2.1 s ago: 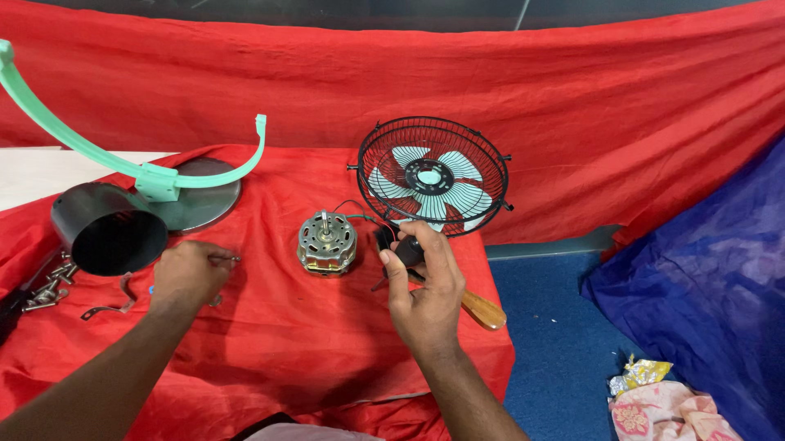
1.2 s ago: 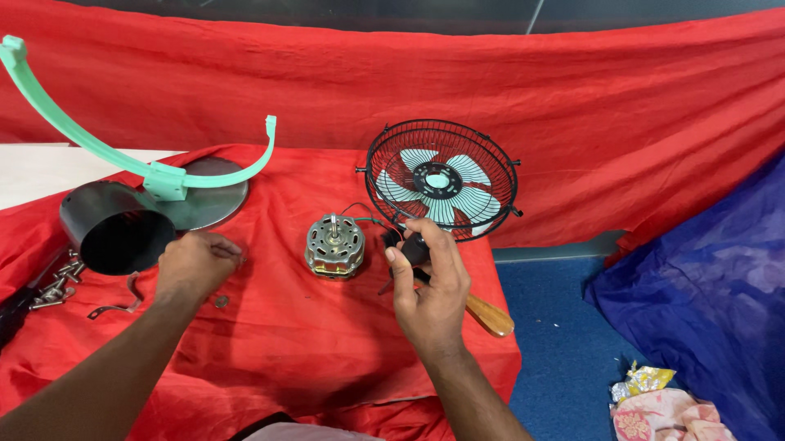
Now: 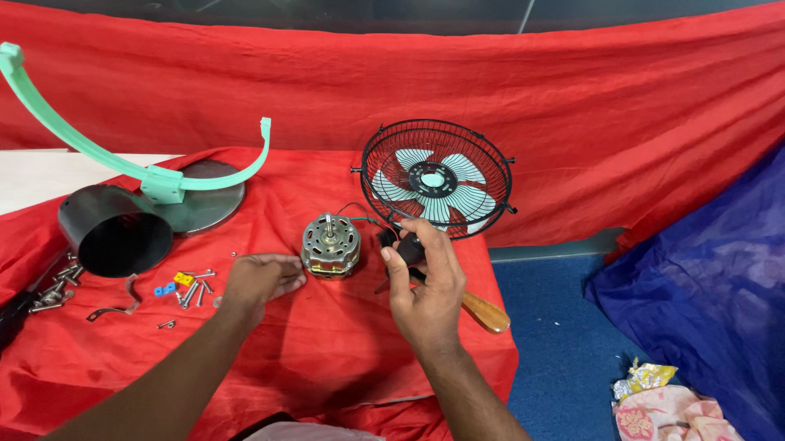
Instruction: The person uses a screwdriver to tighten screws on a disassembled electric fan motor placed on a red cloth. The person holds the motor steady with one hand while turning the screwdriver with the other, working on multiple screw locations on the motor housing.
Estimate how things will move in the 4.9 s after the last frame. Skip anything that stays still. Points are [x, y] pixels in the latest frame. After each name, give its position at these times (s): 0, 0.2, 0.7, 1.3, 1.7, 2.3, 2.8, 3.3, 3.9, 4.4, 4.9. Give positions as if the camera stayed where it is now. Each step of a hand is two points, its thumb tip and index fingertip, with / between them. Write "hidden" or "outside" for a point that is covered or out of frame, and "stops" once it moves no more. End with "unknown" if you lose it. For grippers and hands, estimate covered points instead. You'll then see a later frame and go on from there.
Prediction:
black-handled screwdriver: [407, 254] [407, 252] [408, 256] [408, 256] [409, 255] [410, 257] [397, 246] [354, 202] [320, 196] [305, 192] [304, 191]
left hand: [286, 269]/[299, 263] [287, 251]/[293, 248] [300, 269]/[303, 267] [298, 268]/[305, 267] [304, 270]/[306, 265] [291, 244]/[302, 258] [312, 235]/[309, 263] [317, 242]/[312, 267] [314, 241]/[313, 268] stops
right hand: [387, 249]/[405, 222] [388, 248]/[406, 222] [387, 252]/[404, 225] [388, 252]/[404, 226] [389, 251]/[405, 223] [390, 252]/[407, 225] [377, 240]/[393, 206] [333, 196]/[361, 139] [296, 193]/[308, 140] [278, 203]/[286, 143] [280, 201]/[291, 145]

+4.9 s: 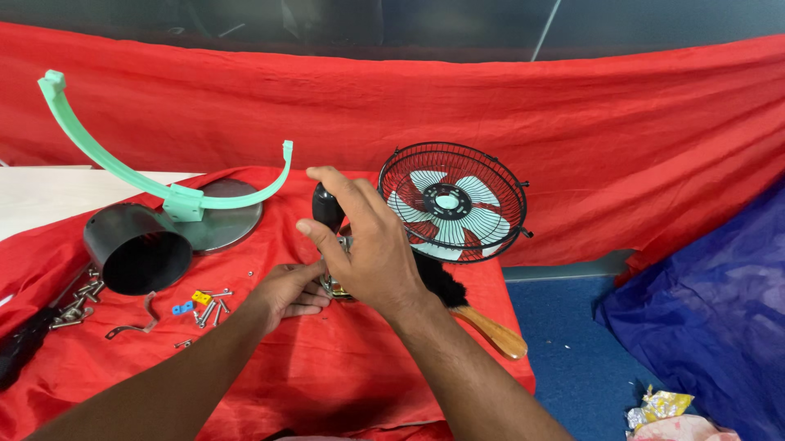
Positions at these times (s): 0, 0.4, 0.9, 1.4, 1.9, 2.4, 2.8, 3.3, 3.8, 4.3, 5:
black-handled screwdriver: [328, 216] [332, 212] [327, 210] [325, 210] [329, 208] [328, 211] [340, 214] [334, 206] stops
right hand: [305, 225]/[316, 172] [320, 219]/[321, 163] [317, 220]/[315, 163] [317, 219]/[312, 162] [326, 216]/[319, 158] [322, 216]/[317, 160] [319, 219]/[325, 171] [313, 214]/[308, 163] [327, 217]/[323, 166] [323, 207]/[311, 151] [313, 209]/[307, 159]

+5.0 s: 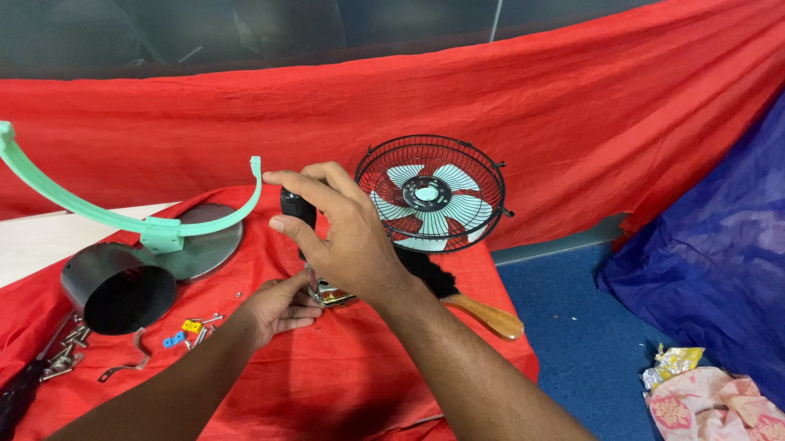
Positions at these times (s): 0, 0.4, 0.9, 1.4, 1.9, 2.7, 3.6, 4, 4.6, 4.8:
right hand: [279, 226]/[265, 177] [291, 222]/[270, 164] [289, 219]/[271, 160] [288, 218]/[269, 161] [289, 215]/[274, 166] [291, 227]/[269, 171] [296, 227]/[280, 176] [283, 235]/[274, 190] [281, 239]/[266, 184] [288, 230]/[269, 171]

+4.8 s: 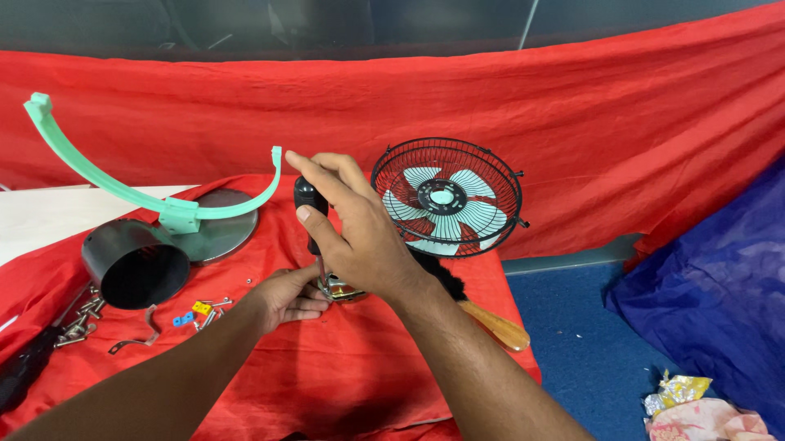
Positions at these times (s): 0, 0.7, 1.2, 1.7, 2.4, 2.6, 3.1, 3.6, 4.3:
right hand: [303, 213]/[289, 153] [303, 207]/[291, 156] [307, 204]/[293, 152] [304, 206]/[293, 149] [301, 212]/[296, 159] [310, 203]/[305, 153] [298, 211]/[296, 165] [296, 216]/[293, 172] [302, 214]/[289, 152]

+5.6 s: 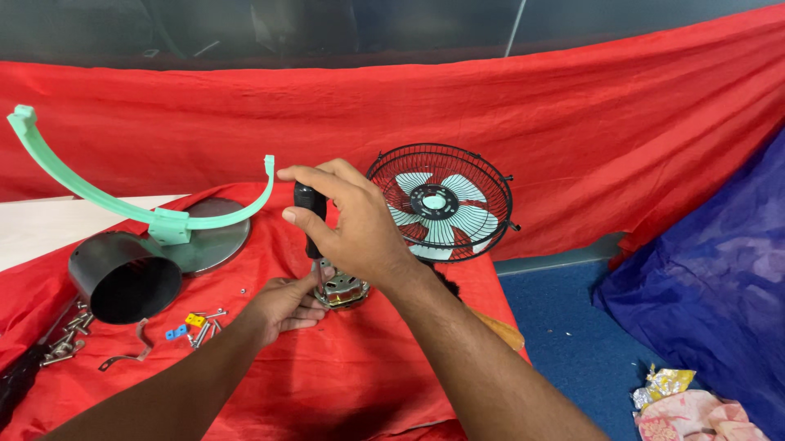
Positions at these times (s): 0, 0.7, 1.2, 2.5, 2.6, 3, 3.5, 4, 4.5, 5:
right hand: [293, 214]/[282, 173] [289, 225]/[275, 177] [293, 224]/[283, 178] [295, 221]/[290, 175] [299, 222]/[284, 168] [301, 218]/[294, 169] [299, 226]/[291, 180] [299, 218]/[297, 180] [295, 216]/[288, 175] [309, 215]/[295, 169]

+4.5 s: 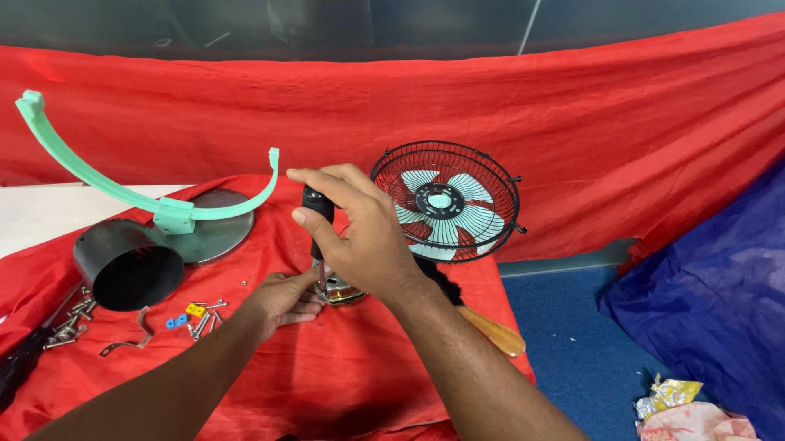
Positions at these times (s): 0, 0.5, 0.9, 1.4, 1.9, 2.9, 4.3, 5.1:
right hand: [299, 215]/[293, 174] [312, 214]/[300, 168] [320, 214]/[298, 165] [314, 213]/[291, 166] [301, 218]/[295, 172] [288, 221]/[280, 175] [287, 227]/[276, 180] [304, 218]/[288, 162]

